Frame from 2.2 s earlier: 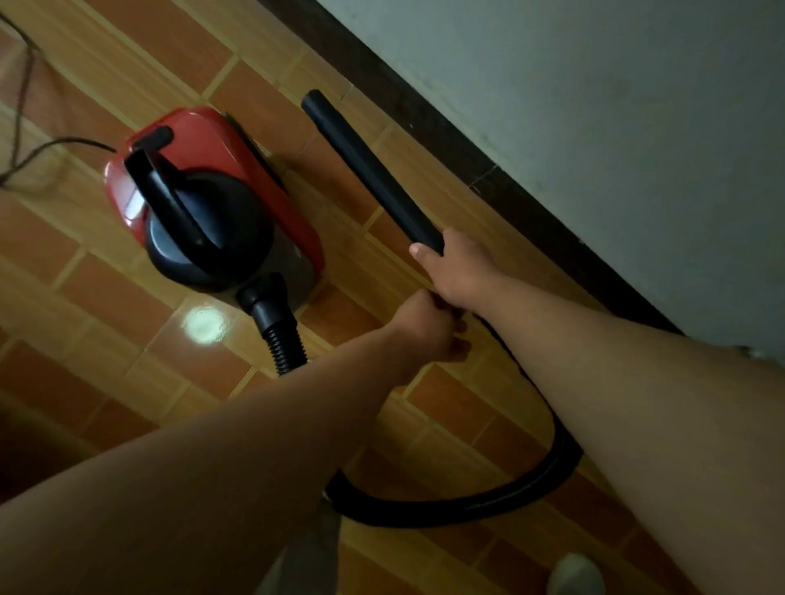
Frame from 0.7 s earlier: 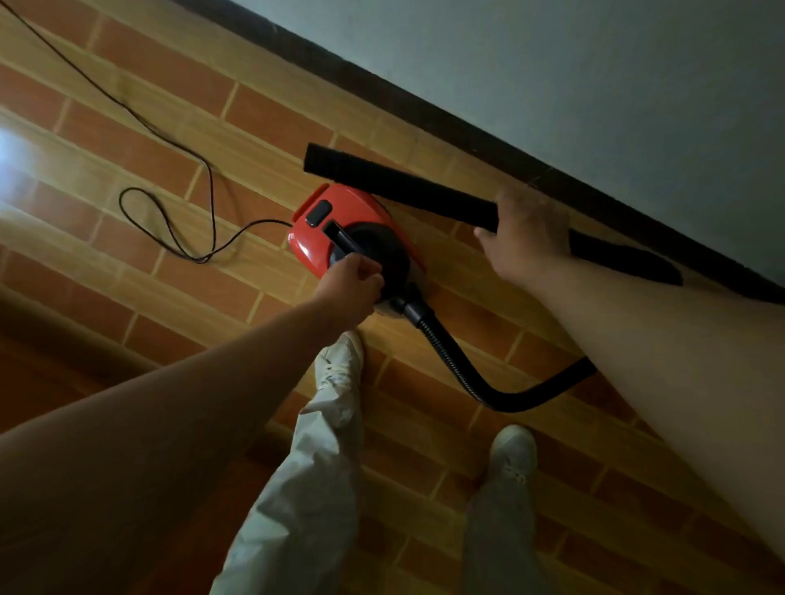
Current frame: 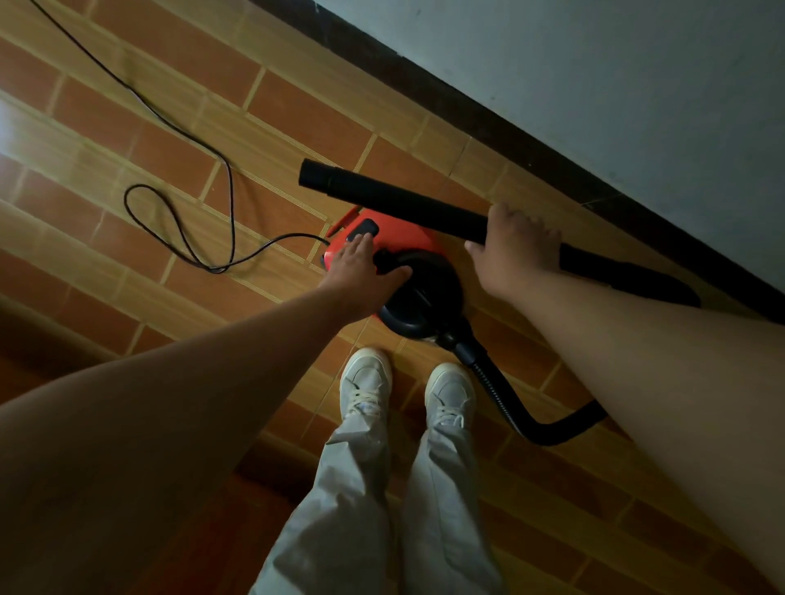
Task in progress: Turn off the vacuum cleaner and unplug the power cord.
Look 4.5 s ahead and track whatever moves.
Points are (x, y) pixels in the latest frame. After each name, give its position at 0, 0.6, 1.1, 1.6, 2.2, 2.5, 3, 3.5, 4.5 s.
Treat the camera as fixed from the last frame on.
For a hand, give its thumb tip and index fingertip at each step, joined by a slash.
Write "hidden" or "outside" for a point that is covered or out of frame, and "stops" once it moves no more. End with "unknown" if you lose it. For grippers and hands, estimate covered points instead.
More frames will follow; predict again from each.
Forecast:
black vacuum hose with tube: (491, 232) (465, 235) (463, 229) (460, 215) (462, 225) (462, 234) (469, 251) (472, 253) (474, 231)
left hand: (409, 269)/(369, 231) (426, 285)/(369, 231) (423, 284)/(370, 234) (426, 284)/(363, 233) (425, 287)/(376, 238) (425, 313)/(420, 238) (418, 311)/(435, 274) (414, 309)/(423, 277) (407, 315)/(426, 271)
right hand: (466, 242)/(493, 225) (444, 246)/(466, 227) (445, 240)/(467, 222) (441, 228)/(464, 207) (443, 239)/(466, 218) (443, 249)/(465, 227) (450, 265)/(471, 242) (451, 265)/(473, 243) (464, 247)/(465, 227)

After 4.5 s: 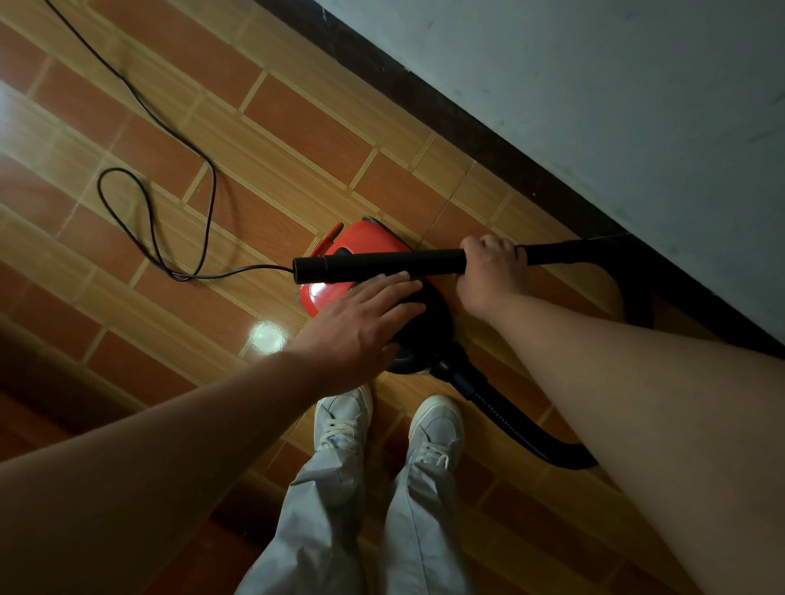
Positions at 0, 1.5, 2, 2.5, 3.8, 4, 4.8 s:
black vacuum hose with tube: (472, 259) (451, 213) (327, 134) stops
left hand: (392, 346)/(417, 299) (374, 319)/(364, 230) (206, 592)/(72, 308) unknown
right hand: (461, 275)/(463, 254) (405, 226)/(418, 207) (204, 499)/(255, 328) unknown

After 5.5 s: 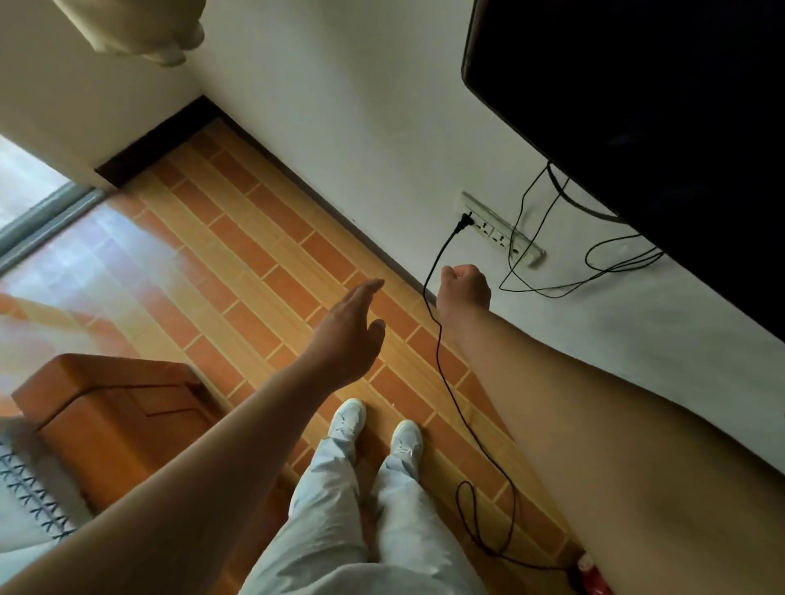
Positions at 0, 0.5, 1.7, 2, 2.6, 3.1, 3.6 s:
black power cord with plug: (464, 417) (449, 383) (384, 333) (396, 384) outside outside (503, 543)
left hand: (378, 319)/(379, 276) (375, 303)/(376, 266) (349, 308)/(359, 270) (342, 330)/(363, 289) (466, 516)/(509, 484) outside/(556, 593) (460, 516)/(476, 503)
right hand: (450, 268)/(450, 272) (458, 235)/(453, 244) (400, 266)/(391, 274) (396, 312)/(394, 326) outside outside (485, 542)/(482, 546)

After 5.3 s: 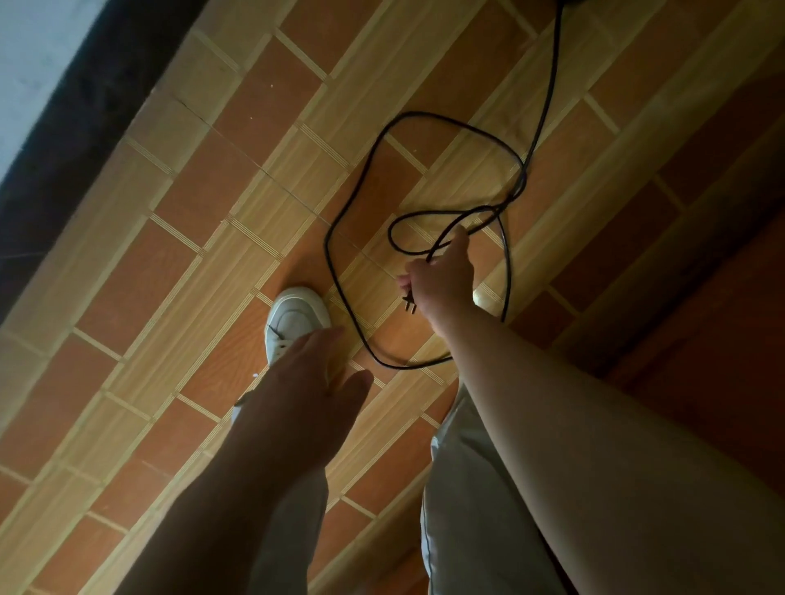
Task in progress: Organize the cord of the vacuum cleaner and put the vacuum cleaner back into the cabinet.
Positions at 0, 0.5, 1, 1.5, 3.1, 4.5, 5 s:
black power cord with plug: (442, 221) (441, 226) (441, 230) (442, 196) (438, 205) hidden (492, 160)
left hand: (363, 365)/(349, 318) (388, 380)/(370, 331) (387, 384)/(363, 330) (389, 358)/(364, 307) (373, 299)/(352, 207) unknown

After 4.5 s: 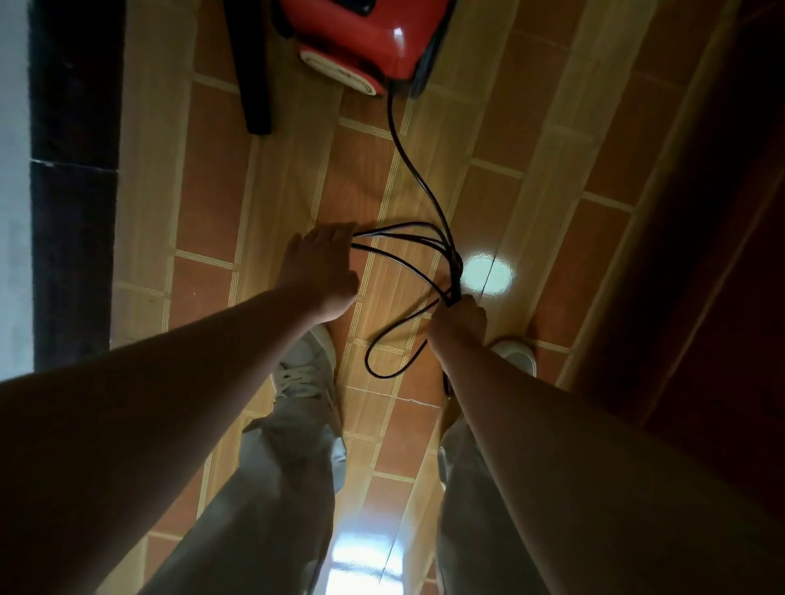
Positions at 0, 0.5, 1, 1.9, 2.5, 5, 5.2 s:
red and black vacuum cleaner: (365, 34) (365, 34) (365, 34) (365, 34) (365, 34) (409, 6) (402, 0)
black vacuum hose with tube: (248, 61) (248, 61) (248, 61) (248, 61) (248, 61) outside outside
black power cord with plug: hidden (405, 271) (449, 293) (595, 271) outside outside outside

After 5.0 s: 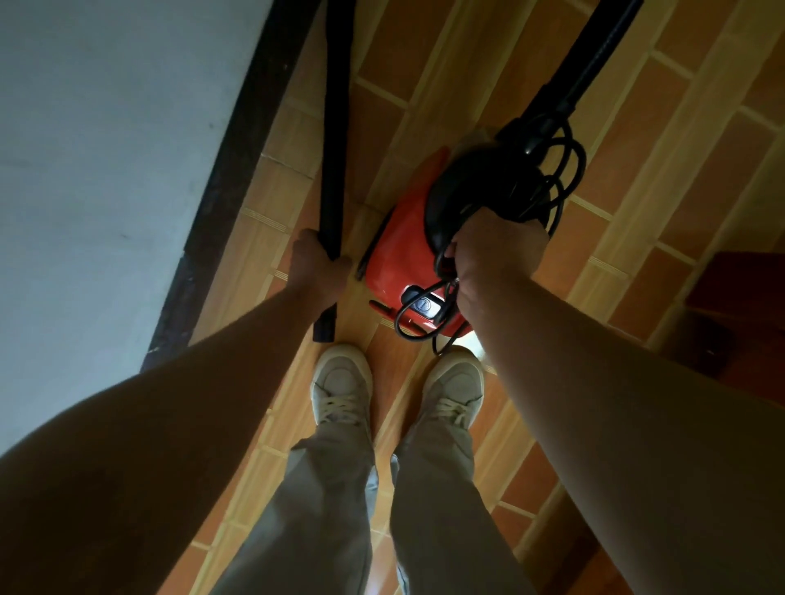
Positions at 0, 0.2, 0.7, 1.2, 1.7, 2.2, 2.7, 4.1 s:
red and black vacuum cleaner: (448, 239) (444, 236) (502, 227) outside hidden hidden hidden hidden
black vacuum hose with tube: (335, 147) (341, 139) (400, 154) hidden hidden hidden hidden hidden
black power cord with plug: (540, 202) (534, 197) (697, 165) hidden hidden hidden hidden hidden
left hand: (346, 260)/(327, 240) (352, 257)/(336, 218) (472, 208)/(500, 154) unknown
right hand: (470, 218)/(481, 204) (459, 202)/(470, 207) (574, 165)/(575, 186) unknown

